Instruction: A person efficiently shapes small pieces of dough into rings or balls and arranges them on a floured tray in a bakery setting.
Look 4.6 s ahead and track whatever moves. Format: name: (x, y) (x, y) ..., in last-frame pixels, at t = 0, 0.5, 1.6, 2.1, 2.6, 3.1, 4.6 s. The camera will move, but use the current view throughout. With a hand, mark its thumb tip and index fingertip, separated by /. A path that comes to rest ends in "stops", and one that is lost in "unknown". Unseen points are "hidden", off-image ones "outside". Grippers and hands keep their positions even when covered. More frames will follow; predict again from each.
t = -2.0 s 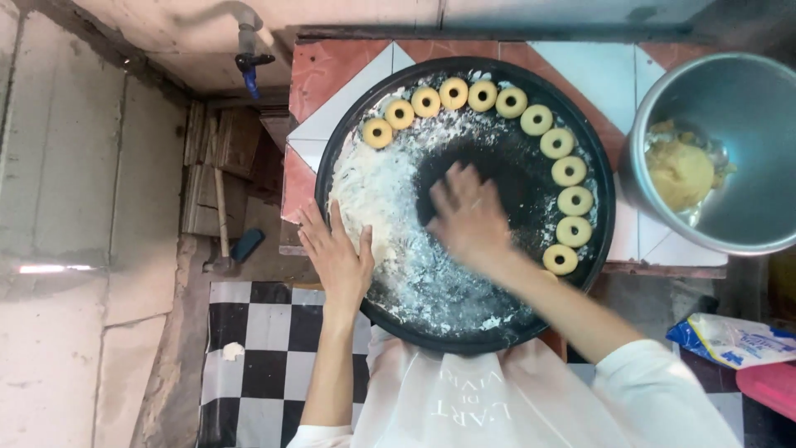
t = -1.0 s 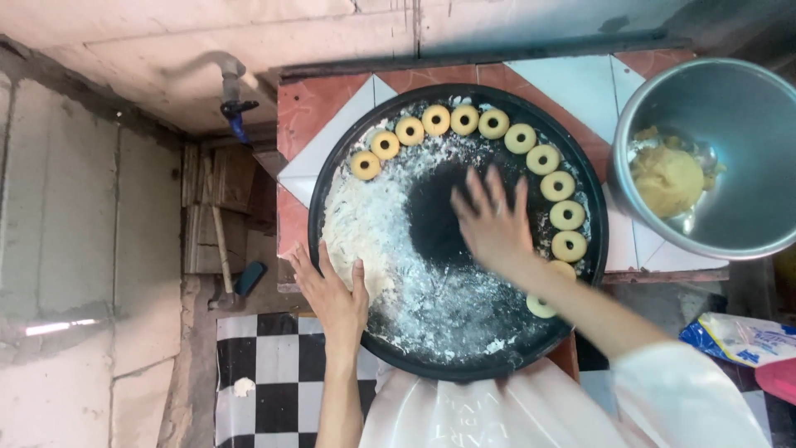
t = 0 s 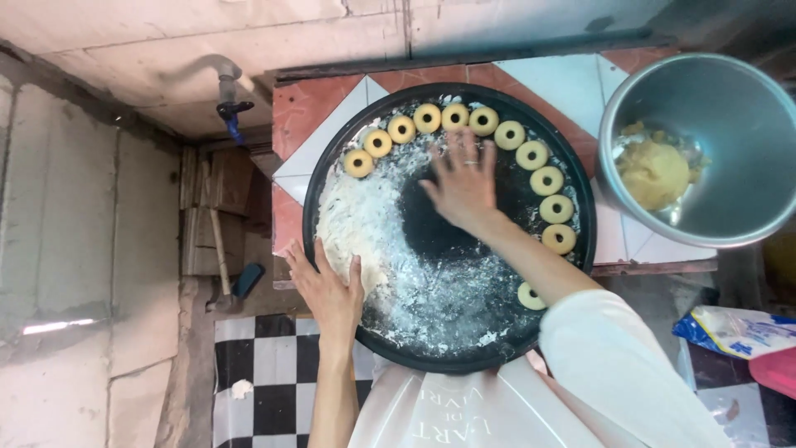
right hand: (420, 184)/(431, 147) (396, 194)/(407, 156) (381, 225)/(387, 190) (389, 242)/(383, 206) (417, 247)/(414, 219) (447, 218)/(454, 184) (404, 178)/(412, 147)

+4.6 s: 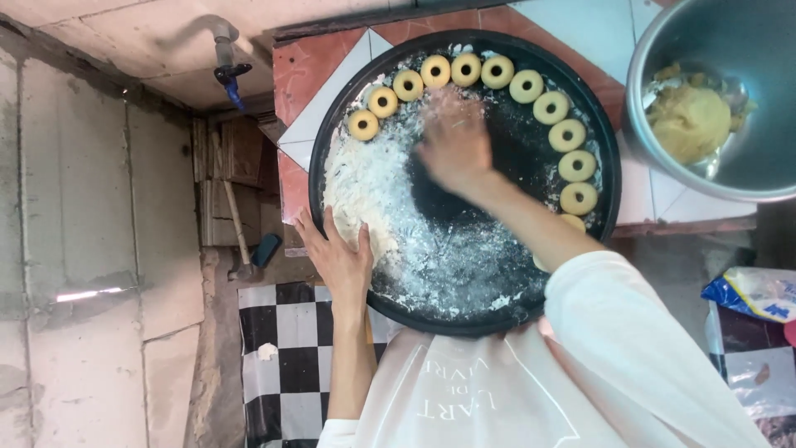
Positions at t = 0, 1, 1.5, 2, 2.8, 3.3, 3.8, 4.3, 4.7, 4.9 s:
small pale yellow dough ball: hidden hidden hidden hidden hidden hidden hidden (470, 199) (454, 210) (442, 219)
left hand: (366, 226)/(329, 209) (489, 158)/(453, 121) (525, 151)/(509, 106) (533, 199)/(519, 158) (533, 172)/(512, 126) (537, 201)/(522, 160) (436, 213)/(462, 188) (459, 158)/(466, 139) (442, 149)/(443, 137) (350, 185)/(410, 108)
right hand: (410, 141)/(419, 107) (638, 194)/(634, 184) (630, 198)/(624, 191) (625, 196)/(623, 187) (627, 195)/(623, 188) (621, 196)/(622, 189) (633, 202)/(628, 189) (492, 177)/(486, 137) (412, 248)/(418, 138) (412, 224)/(435, 148)

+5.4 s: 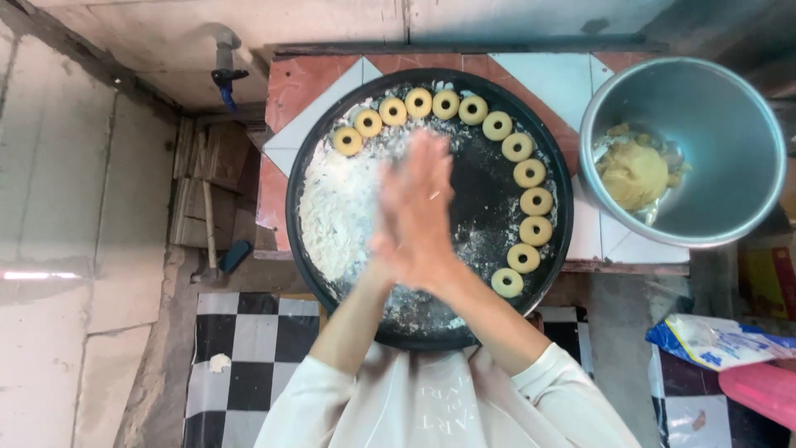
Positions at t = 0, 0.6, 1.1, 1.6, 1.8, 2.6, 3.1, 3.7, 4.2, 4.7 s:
small pale yellow dough ball: (404, 218) (400, 213) (399, 214) (398, 215) (398, 215) (396, 201) (397, 204) (398, 207) (403, 201) (408, 194)
left hand: (373, 199)/(401, 169) (371, 184)/(370, 117) (371, 200)/(403, 178) (332, 181)/(386, 128) (319, 180)/(379, 127) (309, 172)/(361, 126) (378, 181)/(411, 144) (353, 184)/(385, 119) (343, 179)/(390, 127) (302, 198)/(370, 129)
right hand: (374, 230)/(380, 160) (396, 216)/(399, 147) (374, 241)/(372, 165) (378, 224)/(382, 156) (381, 212)/(386, 146) (370, 207)/(367, 144) (392, 246)/(385, 183) (390, 215)/(397, 153) (358, 260)/(341, 198) (415, 180)/(419, 118)

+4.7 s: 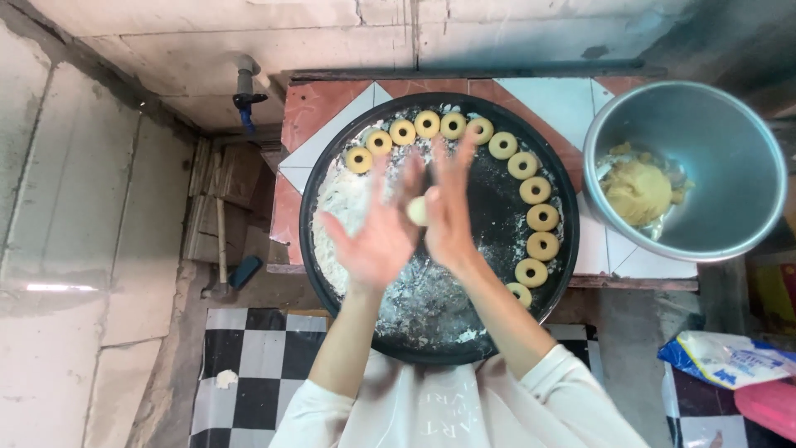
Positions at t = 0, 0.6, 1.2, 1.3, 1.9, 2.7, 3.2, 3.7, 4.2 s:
small pale yellow dough ball: (420, 212) (416, 217) (411, 223) (422, 227) (415, 228) (433, 234) (433, 227) (422, 228) (455, 222)
left hand: (319, 214)/(384, 151) (343, 201)/(406, 149) (352, 203)/(396, 141) (379, 214)/(415, 155) (369, 201)/(422, 148) (392, 209)/(449, 161) (358, 211)/(417, 144) (363, 200)/(425, 152) (437, 209)/(462, 163)
right hand: (427, 198)/(431, 141) (446, 213)/(434, 153) (397, 262)/(396, 198) (423, 240)/(429, 175) (395, 269)/(397, 214) (416, 256)/(419, 200) (420, 238)/(440, 163) (393, 282)/(399, 212) (471, 189)/(475, 137)

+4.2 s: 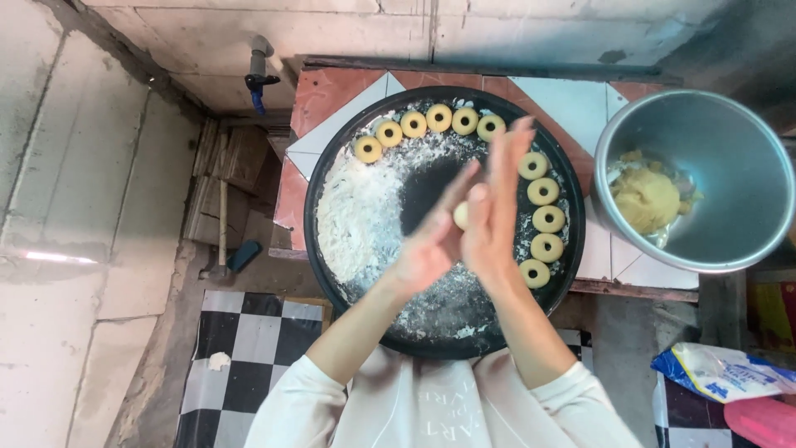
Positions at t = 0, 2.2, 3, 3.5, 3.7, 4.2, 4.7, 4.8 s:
small pale yellow dough ball: (465, 215) (440, 242) (433, 233) (469, 216) (455, 226) (454, 210) stops
left hand: (449, 201)/(475, 157) (377, 196)/(448, 157) (384, 210)/(433, 139) (466, 243)/(470, 170) (451, 228)/(466, 169) (436, 220)/(438, 141) (423, 202)/(432, 146) (430, 218)/(450, 156)
right hand: (486, 182)/(493, 130) (422, 272)/(430, 205) (427, 250)/(421, 201) (495, 179)/(504, 130) (450, 237)/(492, 157) (488, 194)/(507, 132) (430, 248)/(434, 169) (462, 219)/(467, 141)

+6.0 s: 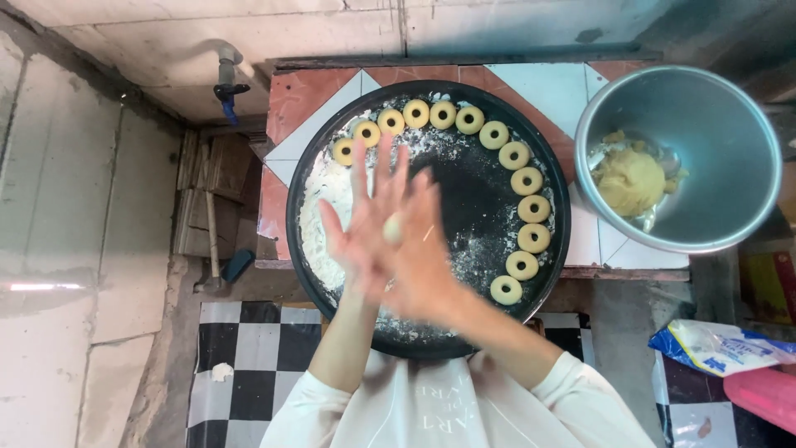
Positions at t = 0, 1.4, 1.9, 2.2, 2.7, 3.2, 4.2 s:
small pale yellow dough ball: (394, 229) (393, 228) (401, 236) (393, 239) (418, 230) (409, 253) hidden
left hand: (324, 193)/(372, 138) (305, 200)/(356, 133) (331, 219)/(398, 148) (328, 215)/(387, 143) (359, 228)/(415, 175) (419, 232)/(407, 151) (493, 280)/(510, 221)
right hand: (346, 273)/(360, 192) (373, 277)/(372, 209) (355, 304)/(344, 209) (397, 254)/(377, 212) (352, 306)/(355, 202) (428, 226)/(400, 173) (501, 177)/(437, 150)

